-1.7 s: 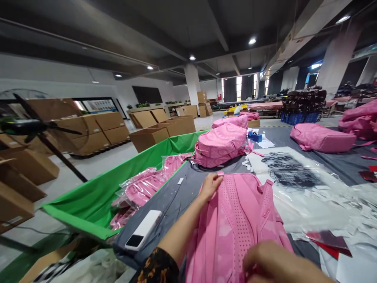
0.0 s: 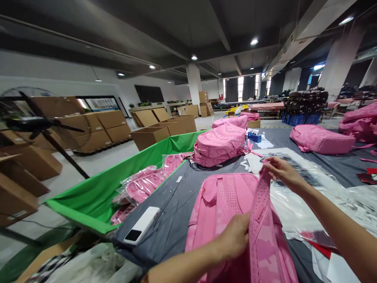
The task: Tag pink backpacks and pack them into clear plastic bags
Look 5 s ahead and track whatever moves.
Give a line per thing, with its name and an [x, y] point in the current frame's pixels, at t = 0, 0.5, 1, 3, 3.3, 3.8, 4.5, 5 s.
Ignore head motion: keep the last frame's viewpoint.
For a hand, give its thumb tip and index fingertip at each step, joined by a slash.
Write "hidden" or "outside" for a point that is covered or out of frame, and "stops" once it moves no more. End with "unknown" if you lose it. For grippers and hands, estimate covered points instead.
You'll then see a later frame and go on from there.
pink backpack: [236, 232] [233, 227] [233, 234] [230, 215] [226, 230] [234, 250] [233, 235] [240, 229]
left hand: [259, 241]/[270, 242] [218, 193]/[212, 192] [222, 194]/[221, 186] [285, 233]/[283, 230] [248, 206]/[249, 199] [218, 212]/[218, 200] [230, 193]/[223, 183] [241, 203]/[232, 186]
right hand: [262, 164]/[262, 165] [235, 179]/[239, 175] [240, 190]/[241, 183] [204, 181]/[205, 183] [233, 178]/[230, 180] [245, 208]/[243, 201] [236, 190]/[239, 184] [248, 184]/[245, 178]

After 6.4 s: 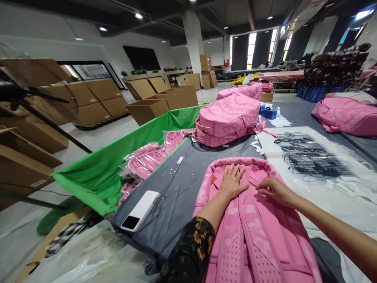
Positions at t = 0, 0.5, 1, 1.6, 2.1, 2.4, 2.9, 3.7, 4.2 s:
pink backpack: [250, 224] [247, 219] [249, 231] [242, 209] [245, 202] [245, 200] [240, 215] [231, 209] [236, 219]
left hand: [249, 185]/[245, 168] [247, 178]/[243, 163] [248, 176]/[245, 164] [252, 255]/[243, 248] [247, 225]/[249, 220] [239, 203]/[240, 192] [241, 234]/[234, 203] [233, 227]/[233, 205] outside
right hand: [254, 188]/[251, 190] [280, 189]/[281, 199] outside [235, 209]/[232, 213] [240, 268]/[240, 268] [236, 250]/[235, 249] [245, 225]/[241, 206] outside outside

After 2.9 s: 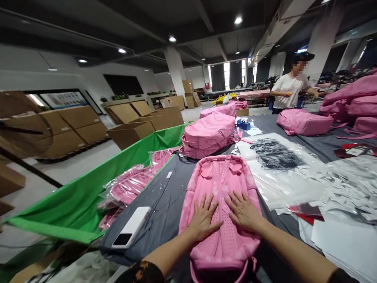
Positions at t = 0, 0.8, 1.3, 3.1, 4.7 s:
pink backpack: [222, 208] [216, 207] [215, 213] stops
white tissue paper sheet: [348, 245] [348, 245] [350, 242] outside outside
left hand: [225, 226]/[219, 202] [218, 222]/[218, 205] outside outside [236, 261]/[236, 267]
right hand: [228, 218]/[224, 204] outside [350, 243]/[351, 249] outside [235, 270]/[244, 265]

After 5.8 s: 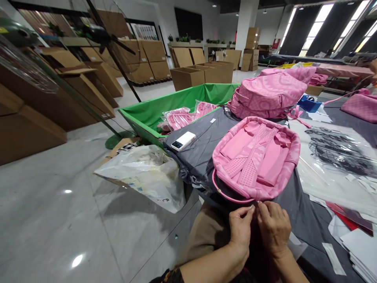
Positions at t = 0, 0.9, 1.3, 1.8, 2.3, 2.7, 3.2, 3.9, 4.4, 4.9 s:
white tissue paper sheet: [280, 240] [271, 237] [278, 235] [268, 244] [266, 233] [277, 236] [271, 235] [273, 236] [269, 240] [272, 235]
left hand: [258, 205]/[258, 208] [263, 206]/[268, 207] [267, 211]/[267, 210] [256, 211]/[257, 208] [257, 210]/[258, 209] [269, 212]/[266, 212] [265, 210]/[265, 208] [266, 209]/[267, 210] [264, 211]/[265, 207] [264, 205]/[268, 208]
right hand: [261, 205]/[259, 205] [261, 203]/[260, 210] [295, 212]/[290, 212] outside outside [292, 222]/[293, 235] [264, 204]/[265, 210] [279, 204]/[282, 216] [263, 206]/[266, 211] [266, 205]/[266, 212]

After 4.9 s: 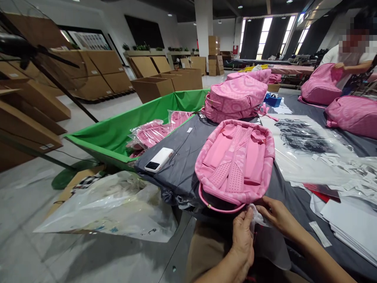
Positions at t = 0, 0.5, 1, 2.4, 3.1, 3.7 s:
pink backpack: [236, 161] [236, 161] [236, 161] [247, 178] [244, 174] [245, 175]
white tissue paper sheet: [268, 236] [264, 237] [257, 239] hidden hidden hidden
clear plastic bag with black print: [302, 144] [302, 144] [302, 144] [302, 144] [306, 143] [308, 136]
left hand: [254, 208]/[259, 208] [256, 206]/[260, 213] [250, 209]/[250, 205] [254, 182]/[256, 167] [250, 185]/[252, 169] [257, 185]/[256, 168]
right hand: [257, 206]/[259, 212] [258, 205]/[257, 212] [248, 208]/[254, 221] [294, 159]/[301, 164] [294, 158]/[297, 164] [307, 132]/[313, 141]

